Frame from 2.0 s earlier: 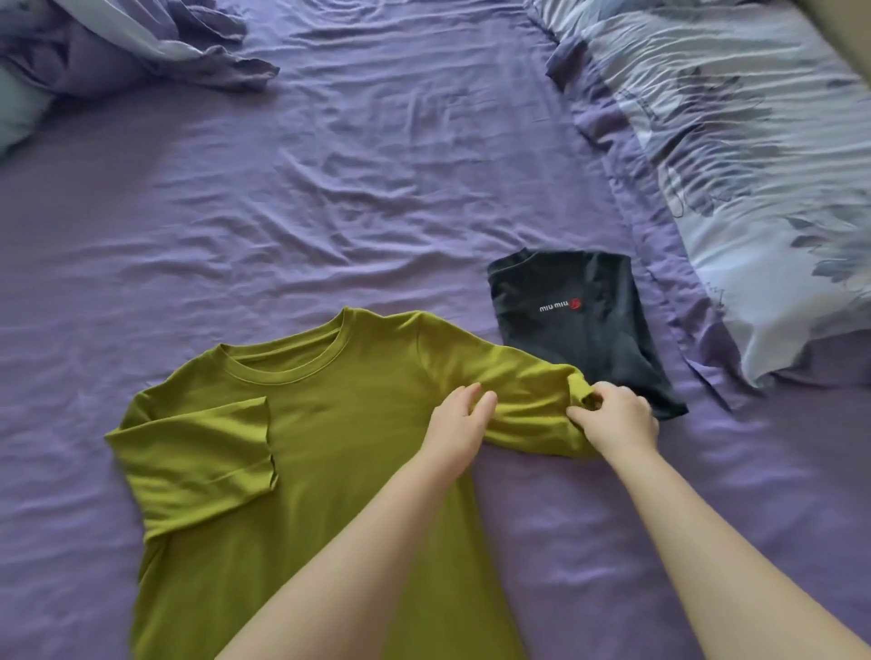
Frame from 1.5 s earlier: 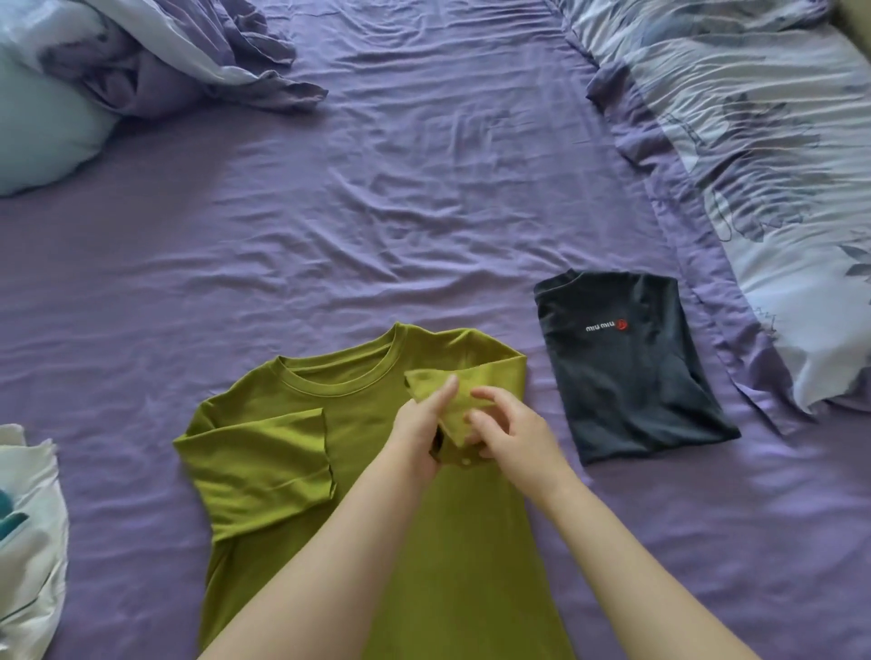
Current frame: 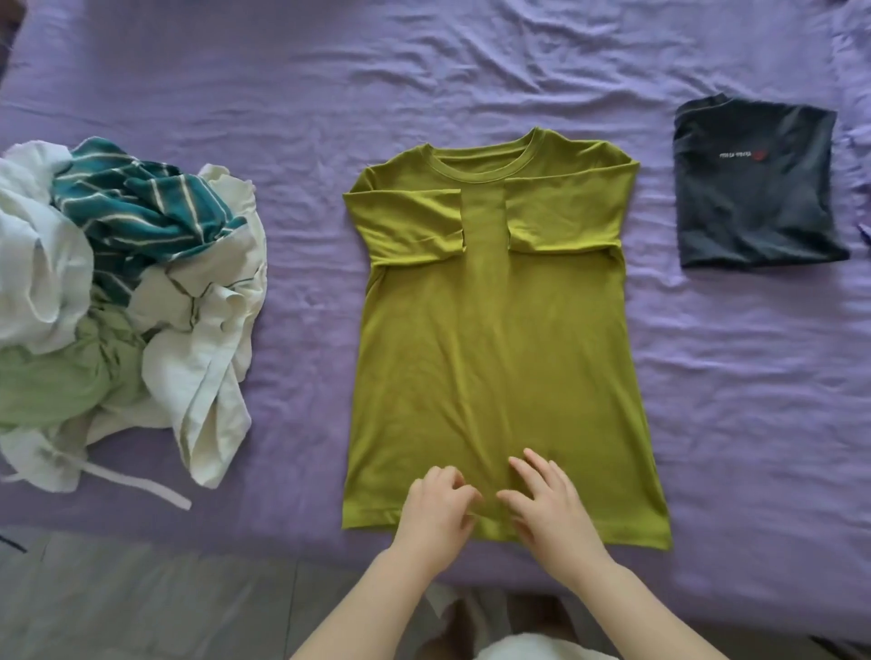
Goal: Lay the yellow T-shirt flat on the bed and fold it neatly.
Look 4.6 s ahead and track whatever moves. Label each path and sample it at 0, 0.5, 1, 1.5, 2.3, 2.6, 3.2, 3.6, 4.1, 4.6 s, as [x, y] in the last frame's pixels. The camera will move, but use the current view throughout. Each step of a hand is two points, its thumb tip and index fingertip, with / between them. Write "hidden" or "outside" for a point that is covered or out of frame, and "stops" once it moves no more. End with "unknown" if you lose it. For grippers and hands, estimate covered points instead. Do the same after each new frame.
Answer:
yellow-green T-shirt: [495, 333] [493, 331] [490, 306] [495, 304] [487, 231] [504, 242] [505, 234] [521, 211] [484, 204] [489, 165]
left hand: [472, 506]/[480, 489] [464, 518]/[470, 500] [465, 392]/[442, 396] [428, 268]/[429, 265] [426, 157]/[427, 137] [486, 221]/[500, 196] [490, 222]/[490, 204] [427, 210]/[421, 197] [363, 186]/[345, 196] [377, 119]/[427, 149]
right hand: [526, 541]/[509, 511] [515, 547]/[509, 532] [513, 393]/[532, 395] [556, 286]/[549, 283] [527, 153]/[539, 141] [543, 214]/[560, 159] [540, 195]/[545, 169] [454, 214]/[460, 206] [391, 201]/[399, 173] [418, 177]/[431, 138]

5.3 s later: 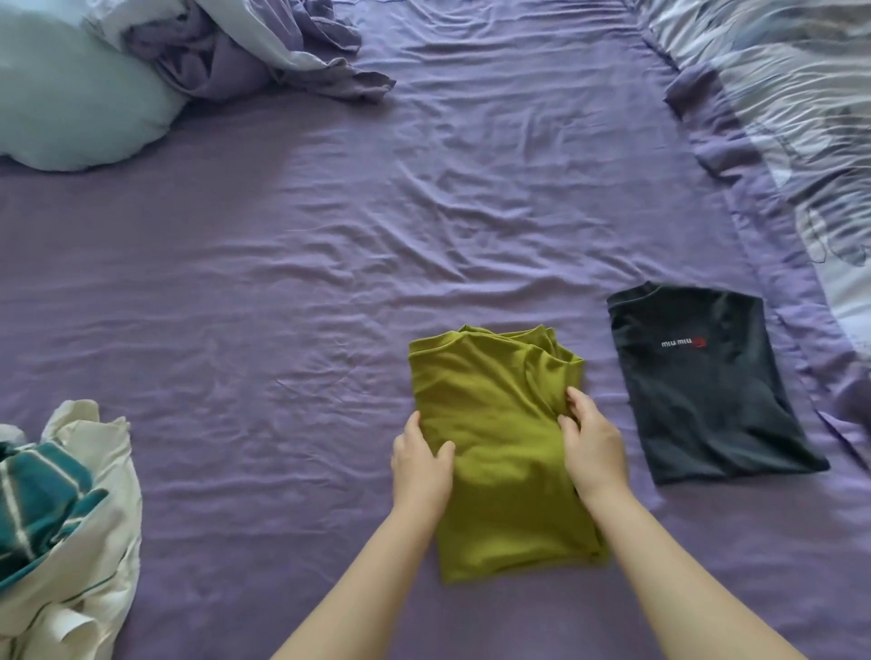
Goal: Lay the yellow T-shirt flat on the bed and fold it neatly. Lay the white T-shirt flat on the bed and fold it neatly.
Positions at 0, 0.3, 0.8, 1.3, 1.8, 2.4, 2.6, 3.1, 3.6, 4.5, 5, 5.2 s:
yellow-green T-shirt: [506, 449] [506, 448] [624, 446] [774, 391] [766, 397] [820, 489] stops
left hand: [446, 439]/[413, 409] [460, 442]/[434, 428] [540, 403]/[534, 377] [695, 373]/[660, 349] [674, 456]/[628, 395] [548, 626]/[523, 587] outside outside outside unknown
right hand: [563, 418]/[567, 390] [534, 428]/[574, 426] [634, 386]/[642, 351] [773, 365]/[814, 333] [797, 436]/[842, 391] [630, 595]/[623, 549] outside/[506, 641] outside outside unknown

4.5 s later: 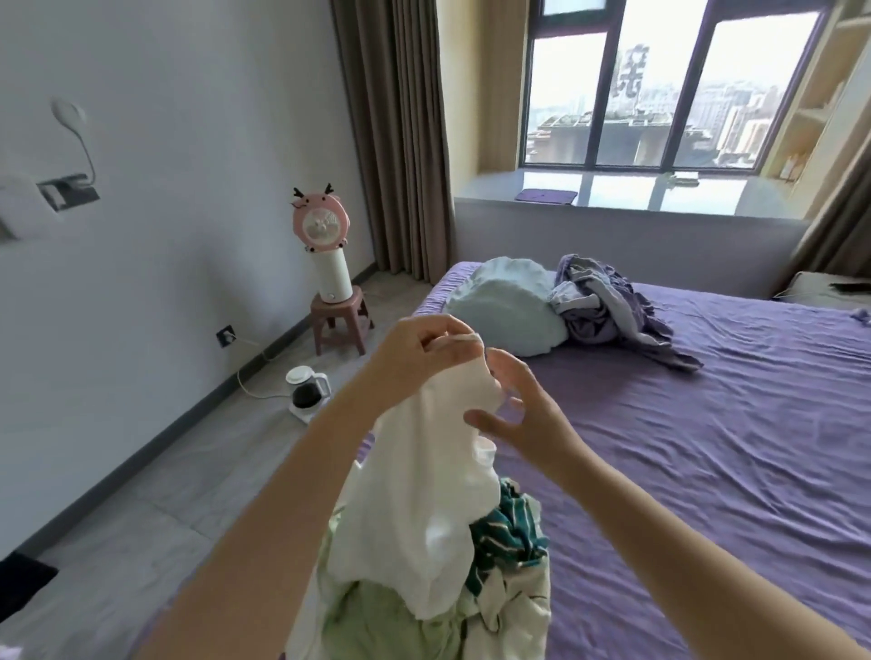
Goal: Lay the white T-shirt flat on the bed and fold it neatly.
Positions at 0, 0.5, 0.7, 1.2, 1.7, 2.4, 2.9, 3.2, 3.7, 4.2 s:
white T-shirt: [422, 483] [654, 498] [841, 555] outside outside outside outside outside outside outside
left hand: [478, 350]/[482, 347] [720, 306]/[710, 312] outside outside outside outside outside outside outside outside
right hand: [466, 417]/[474, 368] [825, 337]/[826, 338] outside outside outside outside outside outside outside outside

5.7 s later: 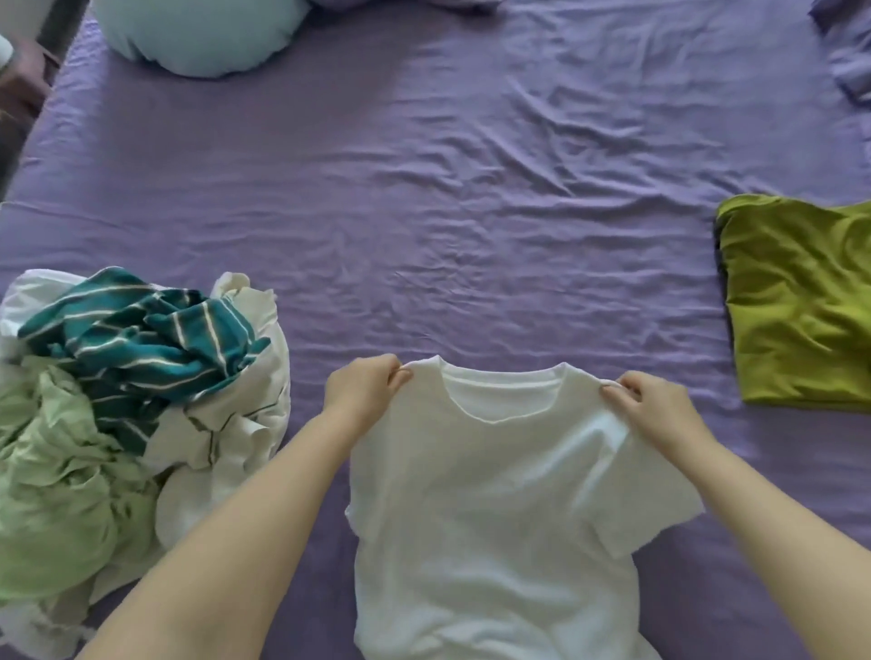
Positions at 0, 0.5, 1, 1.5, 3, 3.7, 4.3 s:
white T-shirt: [497, 524] [492, 414] [492, 433] [480, 428] [480, 400] [494, 433] [489, 471]
left hand: [402, 362]/[386, 380] [411, 275]/[405, 269] [584, 357]/[594, 345] [624, 393]/[599, 318] [359, 316]/[345, 328] [361, 390]/[345, 349] [392, 593]/[387, 587]
right hand: [604, 387]/[618, 406] [575, 273]/[581, 280] [632, 322]/[641, 329] [684, 353]/[686, 316] [369, 374]/[376, 320] [414, 443]/[425, 391] [439, 633]/[441, 564]

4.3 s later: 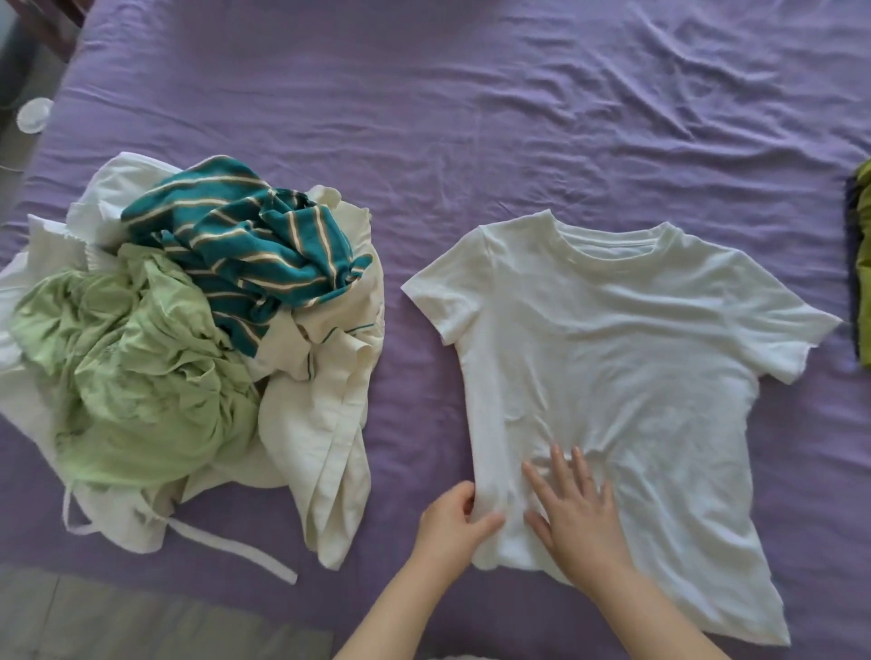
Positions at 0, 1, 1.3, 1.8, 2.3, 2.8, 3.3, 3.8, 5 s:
white T-shirt: [610, 408] [611, 434] [595, 431] [589, 422] [555, 405] [555, 405] [555, 405] [559, 371] [603, 368]
left hand: [506, 516]/[494, 511] [461, 590]/[457, 556] [612, 609]/[640, 564] [657, 583]/[678, 540] [673, 614]/[679, 591] [675, 547]/[656, 531] [723, 368]/[703, 366] [757, 294]/[721, 278] [499, 296]/[494, 279]
right hand: [538, 560]/[537, 497] [598, 627]/[577, 600] [732, 607]/[765, 558] [789, 618]/[803, 608] [763, 651]/[736, 593] [741, 546]/[722, 518] [820, 359]/[805, 351] [784, 335]/[789, 331] [603, 325]/[592, 292]

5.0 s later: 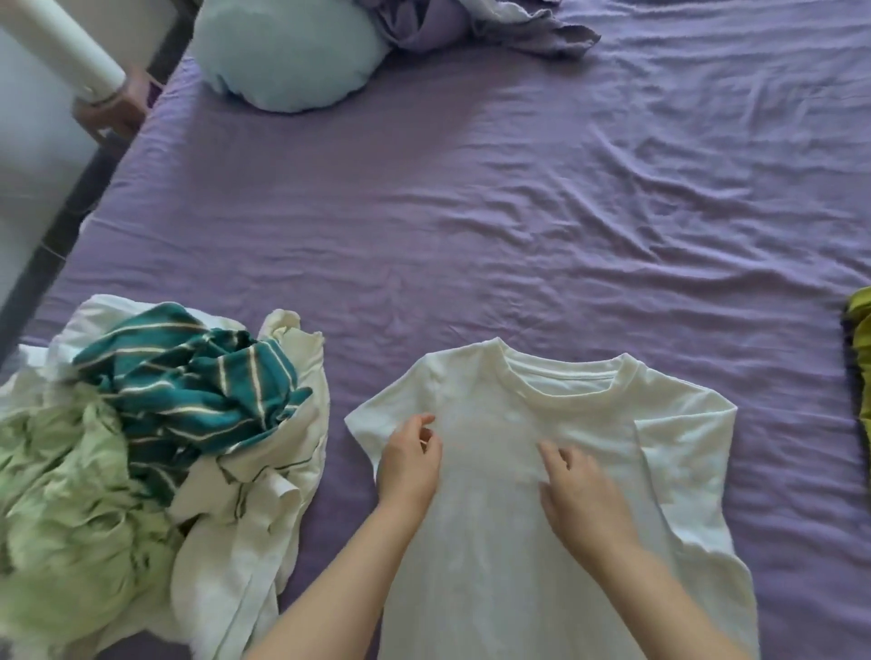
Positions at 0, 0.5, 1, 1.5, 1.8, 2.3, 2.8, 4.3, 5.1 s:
white T-shirt: [544, 531] [558, 532] [561, 540] [563, 556] [563, 556] [555, 552] [560, 551] [571, 464] [537, 461]
left hand: [432, 437]/[433, 414] [385, 431]/[367, 433] [458, 418]/[459, 419] [469, 455]/[463, 407] [515, 622]/[509, 569] outside outside [459, 380]/[461, 353] [661, 404]/[661, 400]
right hand: [545, 477]/[537, 433] [416, 463]/[421, 413] [489, 508]/[501, 461] [537, 617]/[537, 550] outside/[562, 642] outside outside [677, 390]/[704, 354] [670, 485]/[695, 416]

